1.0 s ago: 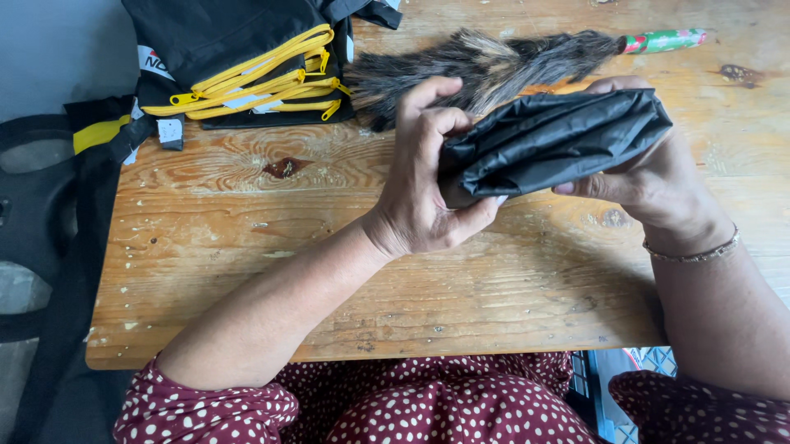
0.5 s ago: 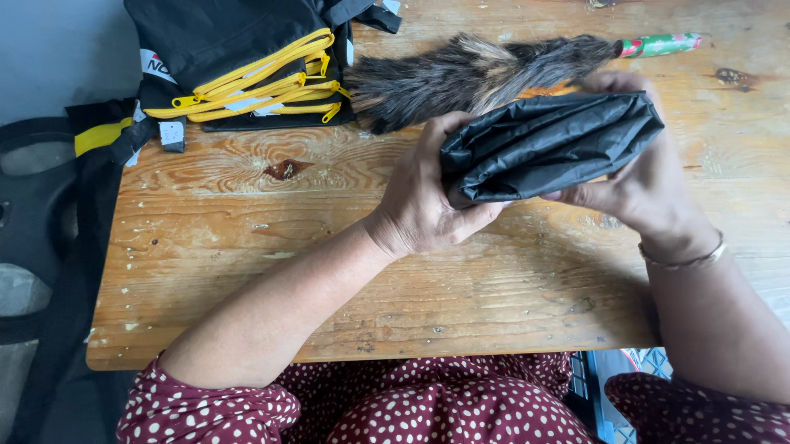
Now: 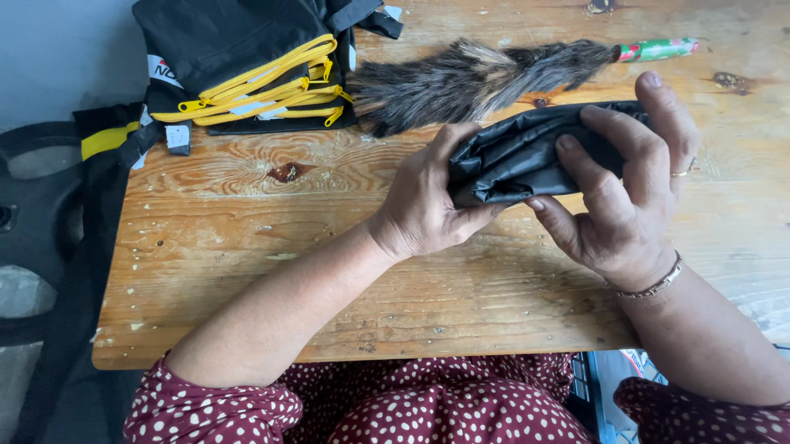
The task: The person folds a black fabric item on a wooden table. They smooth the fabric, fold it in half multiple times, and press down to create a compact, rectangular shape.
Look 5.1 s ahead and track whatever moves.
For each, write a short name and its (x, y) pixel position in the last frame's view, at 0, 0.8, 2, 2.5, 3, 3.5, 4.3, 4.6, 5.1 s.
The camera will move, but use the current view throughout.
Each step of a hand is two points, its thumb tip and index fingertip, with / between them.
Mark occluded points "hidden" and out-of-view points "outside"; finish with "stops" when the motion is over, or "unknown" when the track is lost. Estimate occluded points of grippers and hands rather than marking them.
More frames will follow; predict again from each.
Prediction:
folded black fabric: (543, 153) (550, 163) (499, 182) (497, 184) (488, 201) (478, 193) (525, 185) (490, 193) (493, 199)
left hand: (506, 203)/(479, 136) (517, 217)/(495, 153) (478, 139)/(439, 147) (474, 155)/(411, 118) (454, 149)/(429, 114) (448, 139)/(425, 113) (478, 159)/(443, 90) (465, 143)/(451, 118) (465, 146)/(444, 140)
right hand: (521, 217)/(563, 137) (517, 225)/(563, 115) (510, 147)/(523, 133) (525, 156)/(556, 102) (476, 236)/(488, 142) (468, 268)/(490, 172) (571, 137)/(560, 127) (542, 144)/(542, 166) (543, 199)/(554, 124)

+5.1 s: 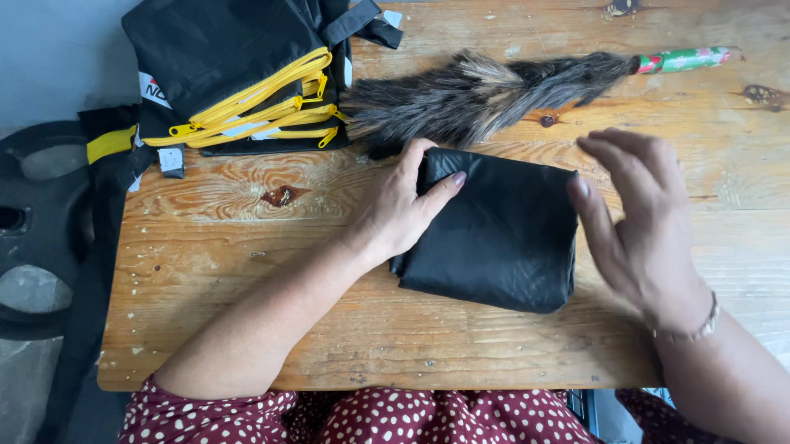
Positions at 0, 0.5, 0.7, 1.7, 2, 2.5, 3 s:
folded black fabric: (489, 229) (474, 224) (482, 237) (495, 254) (496, 255) (527, 262) (575, 273)
black pouch with yellow zipper: (225, 51) (225, 51) (225, 51) (215, 57) (202, 53) (347, 25) (430, 104)
left hand: (460, 175)/(440, 162) (445, 164)/(426, 171) (456, 181)/(435, 180) (279, 88)/(272, 79) (273, 66)/(260, 75) (334, 109)/(370, 113) (455, 202)/(443, 194)
right hand: (536, 251)/(551, 169) (491, 261)/(513, 178) (510, 253)/(527, 204) (480, 284)/(465, 216) (480, 284)/(465, 215) (534, 238)/(530, 227) (549, 257)/(565, 177)

